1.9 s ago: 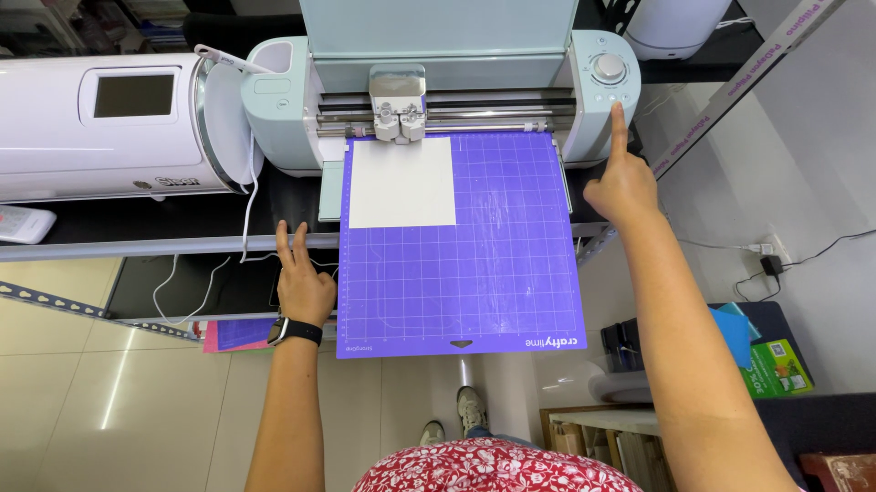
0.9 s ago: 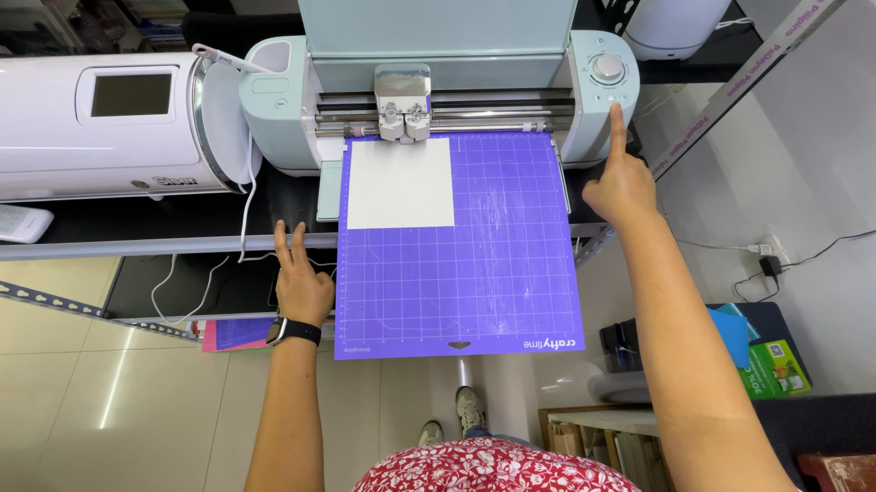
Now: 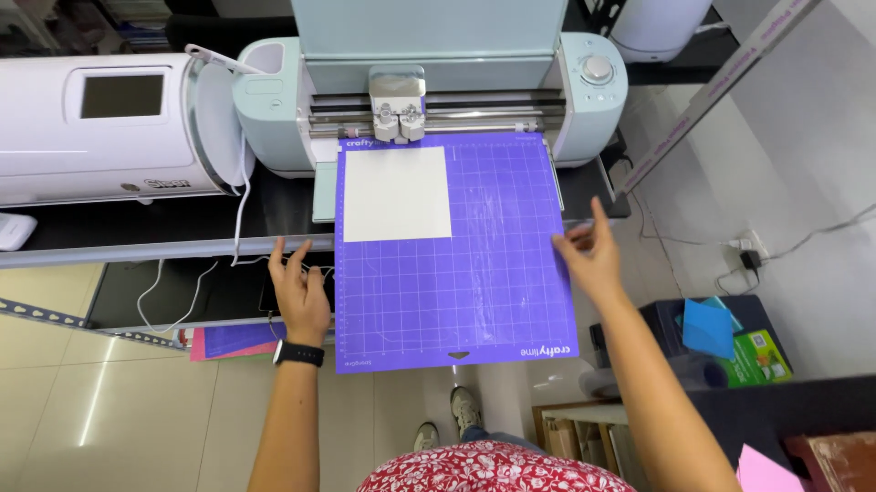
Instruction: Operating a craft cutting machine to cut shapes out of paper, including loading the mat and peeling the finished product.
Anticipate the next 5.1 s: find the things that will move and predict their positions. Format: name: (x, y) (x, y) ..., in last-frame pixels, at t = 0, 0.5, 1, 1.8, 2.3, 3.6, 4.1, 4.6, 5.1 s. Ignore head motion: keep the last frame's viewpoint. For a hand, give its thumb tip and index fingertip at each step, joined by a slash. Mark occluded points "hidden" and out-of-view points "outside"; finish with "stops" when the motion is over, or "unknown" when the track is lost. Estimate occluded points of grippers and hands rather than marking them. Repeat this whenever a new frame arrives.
purple cutting mat: (453, 249) (476, 299) (798, 356) outside outside outside outside outside outside
white paper circle: (397, 193) (467, 249) (755, 300) outside outside outside outside outside hidden
white paper offcut frame: (353, 231) (410, 299) (748, 435) outside outside hidden hidden hidden hidden
left hand: (314, 273)/(312, 245) (424, 338)/(427, 318) outside outside outside outside outside outside outside
right hand: (556, 239)/(595, 200) (567, 332)/(580, 292) outside outside outside outside outside outside outside

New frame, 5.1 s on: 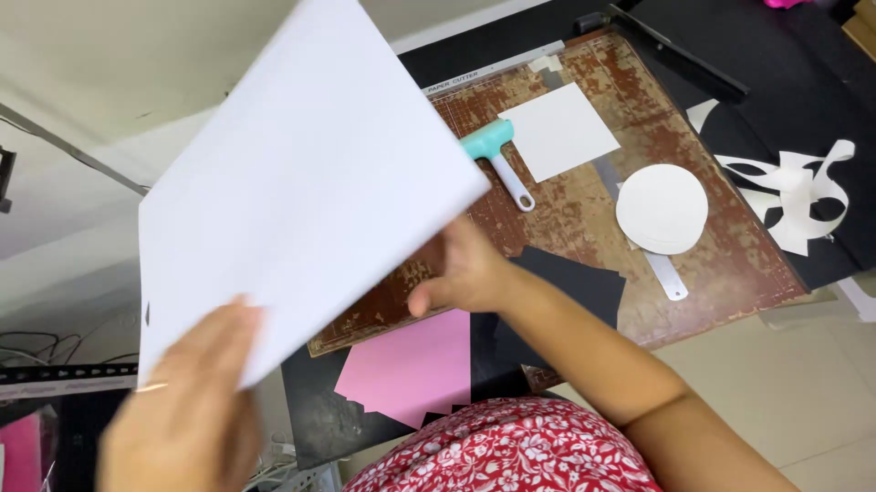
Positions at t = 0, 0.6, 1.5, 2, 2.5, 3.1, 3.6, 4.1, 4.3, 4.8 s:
purple cutting mat: (301, 198) (349, 257) (356, 258) (354, 259) (353, 263) (332, 264) (248, 235) (409, 268) stops
white paper circle: hidden hidden (447, 247) (441, 244) (440, 245) (524, 213) (676, 212) stops
white square paper sheet: (558, 131) (558, 131) (558, 131) (558, 131) (558, 131) (558, 131) (558, 131) (558, 131) (566, 132) (459, 127)
left hand: (221, 382)/(249, 313) (418, 291)/(417, 267) (429, 280)/(437, 272) (414, 276)/(423, 270) (394, 276)/(406, 275) (368, 273)/(376, 268) (138, 334)/(136, 360) (314, 298)/(276, 280) (313, 292)/(309, 276) (309, 263)/(316, 260)
right hand: (416, 309)/(389, 187) (403, 286)/(414, 221) (444, 261)/(451, 228) (454, 253)/(451, 260) (455, 260)/(455, 270) (532, 234)/(536, 232) (646, 235)/(649, 222) (562, 151)/(604, 115) (602, 137)/(625, 123) (501, 162)/(510, 143)

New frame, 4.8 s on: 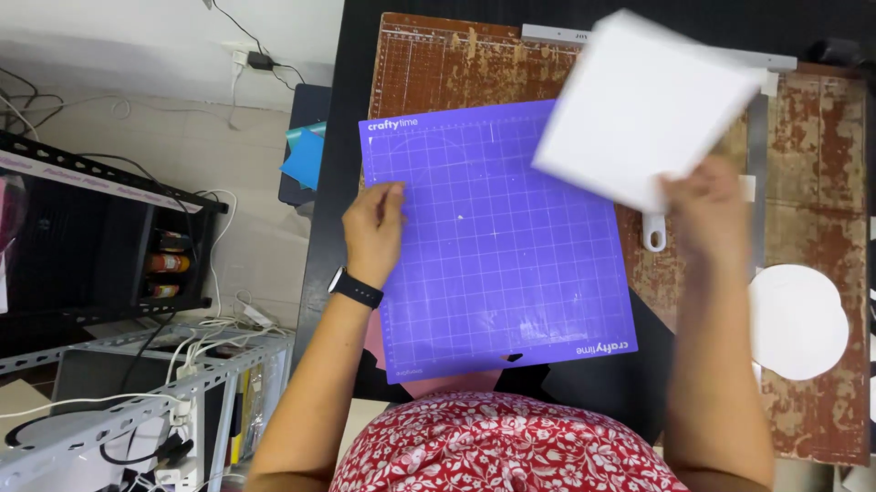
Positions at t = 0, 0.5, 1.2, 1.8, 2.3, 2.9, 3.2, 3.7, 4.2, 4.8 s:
purple cutting mat: (495, 235) (496, 233) (496, 233) (496, 233) (499, 230) (519, 227) (521, 223) (510, 232) (437, 236) outside
white square paper sheet: (646, 112) (435, 182) (431, 181) (432, 181) (438, 192) (438, 192) (438, 192) (438, 192) (335, 206) outside
teal roller with white handle: (654, 230) (654, 230) (654, 230) (654, 230) (663, 143) (402, 156) (456, 255) (443, 132) (694, 147) hidden
left hand: (398, 188)/(403, 186) (396, 212)/(387, 190) (396, 209)/(387, 191) (398, 207)/(388, 190) (407, 312)/(397, 313) (454, 316)/(454, 314) (456, 317)/(454, 307) (447, 320)/(445, 310) (374, 392)/(361, 353) outside
right hand: (660, 176)/(682, 159) (483, 209)/(493, 163) (484, 200)/(484, 177) (484, 202)/(480, 181) (660, 184)/(681, 133) (425, 176)/(426, 167) (472, 291)/(459, 252) (461, 150)/(464, 133) (675, 196)/(704, 138) (322, 407)/(301, 359)

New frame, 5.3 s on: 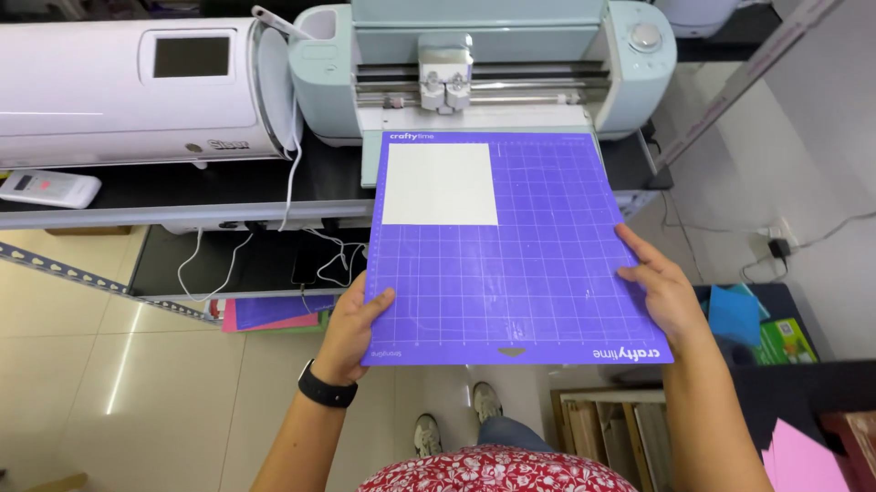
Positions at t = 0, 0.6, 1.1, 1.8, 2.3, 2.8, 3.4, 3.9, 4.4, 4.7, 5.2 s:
purple cutting mat: (502, 239) (506, 211) (501, 206) (496, 201) (490, 205) (494, 205) (491, 202) stops
white square paper sheet: (439, 183) (442, 163) (442, 153) (443, 151) (437, 153) (441, 155) (437, 150) stops
left hand: (389, 288)/(392, 272) (403, 264)/(406, 244) (404, 255)/(403, 234) (355, 267)/(396, 266) (367, 292)/(402, 291) (435, 343)/(428, 302) (408, 300)/(424, 313) (364, 292)/(361, 254) (364, 224)/(346, 181) (360, 227)/(347, 181) (354, 229)/(346, 181)
right hand: (623, 277)/(620, 228) (621, 237)/(614, 199) (597, 217)/(587, 179) (622, 31)/(644, 24) (641, 20)/(658, 6) (642, 96)/(637, 50) (636, 106)/(630, 58) (620, 132)/(641, 54) stops

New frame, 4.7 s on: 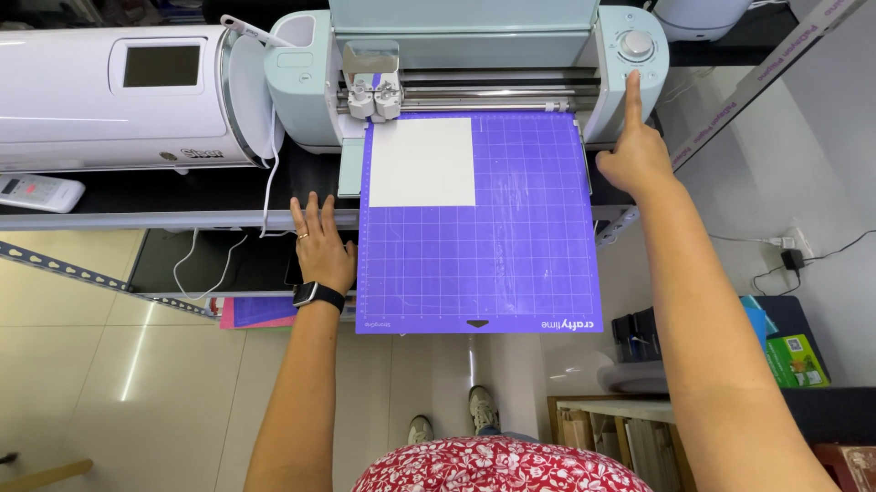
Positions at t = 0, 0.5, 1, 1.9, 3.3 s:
right hand: (611, 157)/(636, 72) (612, 159)/(637, 73) (611, 162)/(637, 73) (609, 162)/(636, 73) (620, 170)/(646, 90)

